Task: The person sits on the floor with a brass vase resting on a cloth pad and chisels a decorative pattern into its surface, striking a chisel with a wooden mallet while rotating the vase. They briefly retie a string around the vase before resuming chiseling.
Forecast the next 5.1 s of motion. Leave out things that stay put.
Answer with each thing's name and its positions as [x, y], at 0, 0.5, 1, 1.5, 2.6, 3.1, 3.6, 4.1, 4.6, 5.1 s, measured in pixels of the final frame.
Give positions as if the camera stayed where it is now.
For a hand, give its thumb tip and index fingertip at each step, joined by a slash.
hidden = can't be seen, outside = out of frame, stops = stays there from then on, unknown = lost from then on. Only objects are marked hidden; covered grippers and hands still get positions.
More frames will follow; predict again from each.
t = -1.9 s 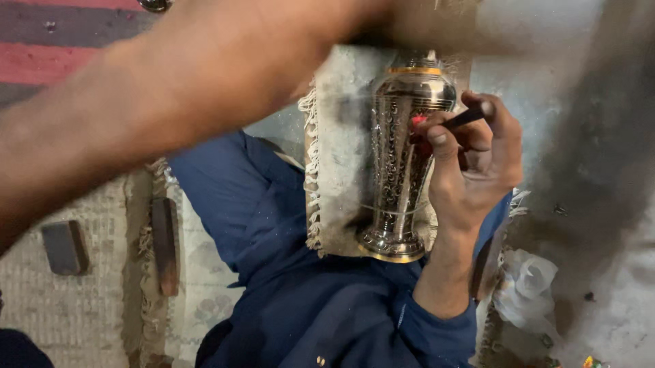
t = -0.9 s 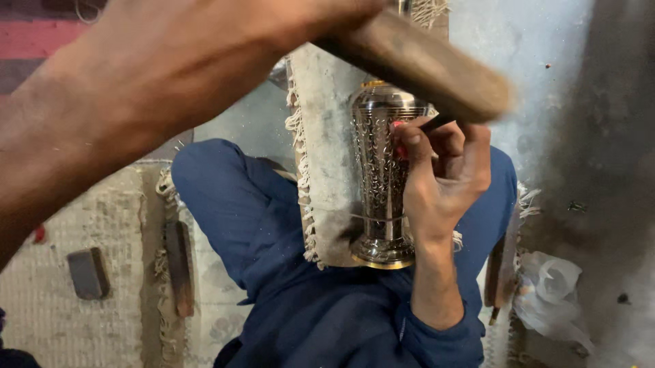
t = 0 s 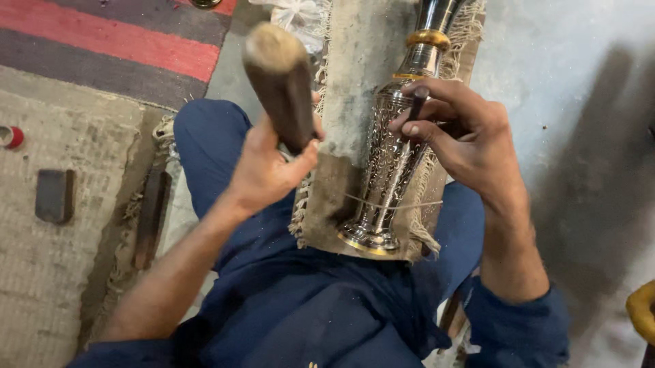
wooden stick mallet: [285, 90] [294, 67] [332, 81] [306, 64] [321, 86] [307, 54] [247, 165] [249, 195] [251, 228] [253, 261]
dark metal chisel: [414, 112] [419, 110] [417, 109] [417, 113] [423, 111] [408, 110] [515, 115] hidden hidden hidden
brass vase with dense floral engraving: [402, 118] [402, 118] [402, 118] [402, 118] [402, 118] [402, 118] [402, 118] [400, 105] [471, 102] [631, 90]
thin white string: [381, 206] [381, 206] [381, 206] [381, 206] [381, 206] [381, 206] [381, 206] [381, 206] [375, 203] [373, 191]
left hand: [314, 146]/[309, 100] [293, 112]/[288, 46] [275, 110]/[311, 51] [280, 104]/[324, 50] [273, 107]/[315, 50] [280, 104]/[321, 50] [248, 203]/[237, 161] [346, 234]/[339, 189] [362, 208]/[348, 202] [368, 182]/[365, 164]
right hand: [413, 125]/[409, 90] [409, 124]/[419, 90] [409, 125]/[415, 87] [410, 125]/[415, 94] [417, 126]/[425, 83] [407, 127]/[410, 82] [522, 110]/[523, 106] [441, 27]/[435, 38] outside outside

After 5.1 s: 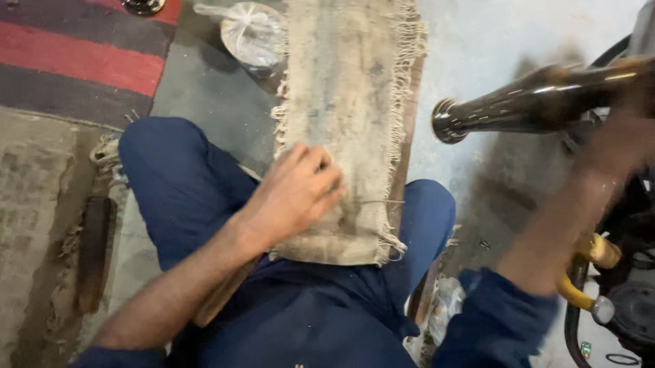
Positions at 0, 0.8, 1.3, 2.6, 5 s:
dark metal chisel: hidden hidden [497, 192] [441, 238] hidden
brass vase with dense floral engraving: [548, 100] [533, 128] [470, 124] stops
brass vase with honeycomb engraving: hidden hidden outside outside [375, 97]
left hand: [343, 193]/[339, 176] [608, 91]/[627, 76] outside [360, 55]/[361, 40] unknown
right hand: [620, 62]/outside [499, 104]/[512, 94] [491, 166]/[489, 184] [429, 206]/[420, 225] [372, 221]/[381, 198]

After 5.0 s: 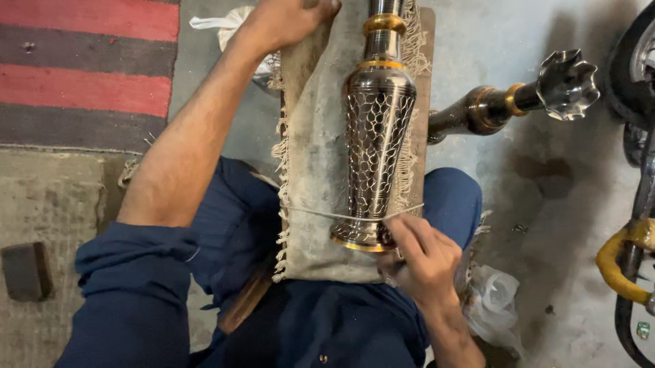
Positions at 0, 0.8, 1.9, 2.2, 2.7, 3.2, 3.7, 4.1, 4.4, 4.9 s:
wooden stick mallet: [249, 296] [249, 296] hidden hidden [282, 267] [185, 239] [209, 171] [254, 162] [248, 167] [257, 153]
dark metal chisel: hidden [391, 235] [401, 247] [404, 251] [491, 205] [429, 166] [393, 169] [376, 164] stops
brass vase with honeycomb engraving: [379, 107] [377, 121] [373, 113] stops
right hand: [386, 236]/[394, 212] [374, 227]/[366, 226] [402, 255]/[401, 228] [418, 270]/[407, 239] [484, 214]/[484, 204] [419, 175]/[437, 147] [380, 175]/[393, 156] [369, 173]/[374, 144] stops

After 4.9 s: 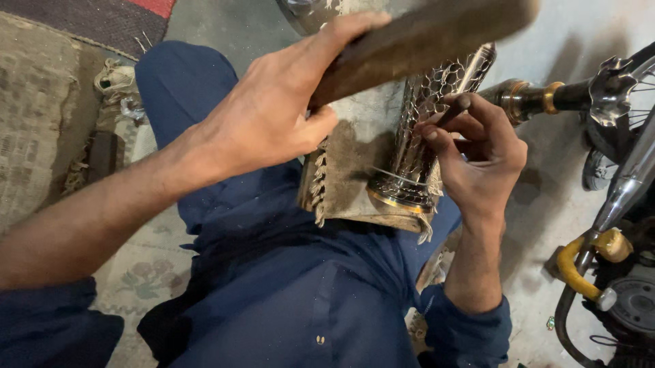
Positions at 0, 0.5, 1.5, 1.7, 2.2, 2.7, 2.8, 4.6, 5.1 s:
wooden stick mallet: [394, 56] [340, 79] [403, 35] [408, 31] [391, 46] [308, 74] [292, 83] hidden [493, 69]
dark metal chisel: [446, 118] [445, 120] [447, 117] [447, 117] [453, 113] [491, 137] [480, 139] [472, 139] [470, 139]
left hand: [326, 100]/[371, 20] [319, 78]/[377, 29] [320, 63]/[379, 11] [315, 36]/[386, 11] [334, 43]/[390, 8] [291, 120]/[296, 64] [293, 122]/[290, 73] unknown
right hand: [433, 127]/[454, 102] [434, 128]/[455, 96] [437, 129]/[454, 97] [437, 129]/[450, 100] [439, 122]/[461, 96] [475, 129]/[512, 117] [463, 138]/[493, 128] [457, 141]/[488, 129] [458, 141]/[490, 126]

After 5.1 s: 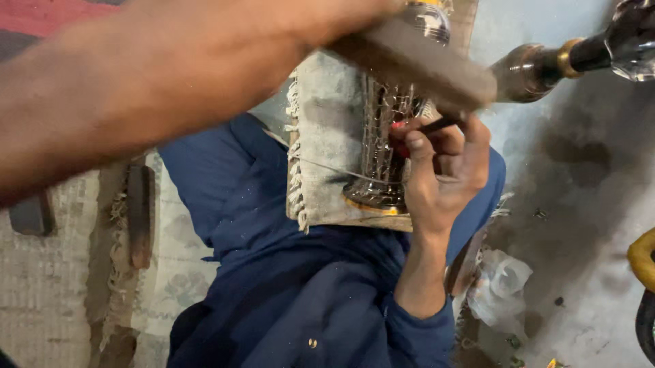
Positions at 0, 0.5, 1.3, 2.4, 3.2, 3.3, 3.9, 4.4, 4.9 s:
wooden stick mallet: [394, 51] [411, 50] [434, 50] [413, 44] [407, 28] outside [411, 14] [429, 42] [400, 49]
dark metal chisel: [432, 127] [439, 123] [439, 129] [433, 130] [441, 128] [442, 126] [445, 121] [436, 127] [435, 127]

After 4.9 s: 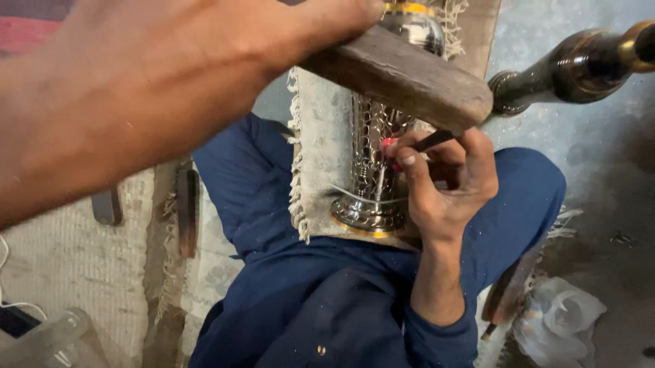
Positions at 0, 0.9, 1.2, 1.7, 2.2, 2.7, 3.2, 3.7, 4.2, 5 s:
wooden stick mallet: [363, 63] [350, 51] [346, 47] outside [256, 106] [257, 145] [257, 145] [268, 106] [260, 92] [244, 61]
dark metal chisel: [428, 142] [426, 141] [425, 141] [426, 134] [518, 147] [492, 166] [401, 137] [386, 135] [382, 132] [385, 127]
brass vase with honeycomb engraving: [389, 97] [389, 97] [389, 97] [389, 97] [389, 97] [376, 77] [331, 83] stops
right hand: [409, 146]/[439, 133] [411, 146]/[436, 123] [411, 142]/[438, 122] [411, 142]/[437, 110] [499, 154]/[539, 124] [474, 169]/[511, 146] [388, 146]/[408, 109] [372, 139]/[399, 112] [372, 139]/[388, 112] [379, 136]/[390, 102]

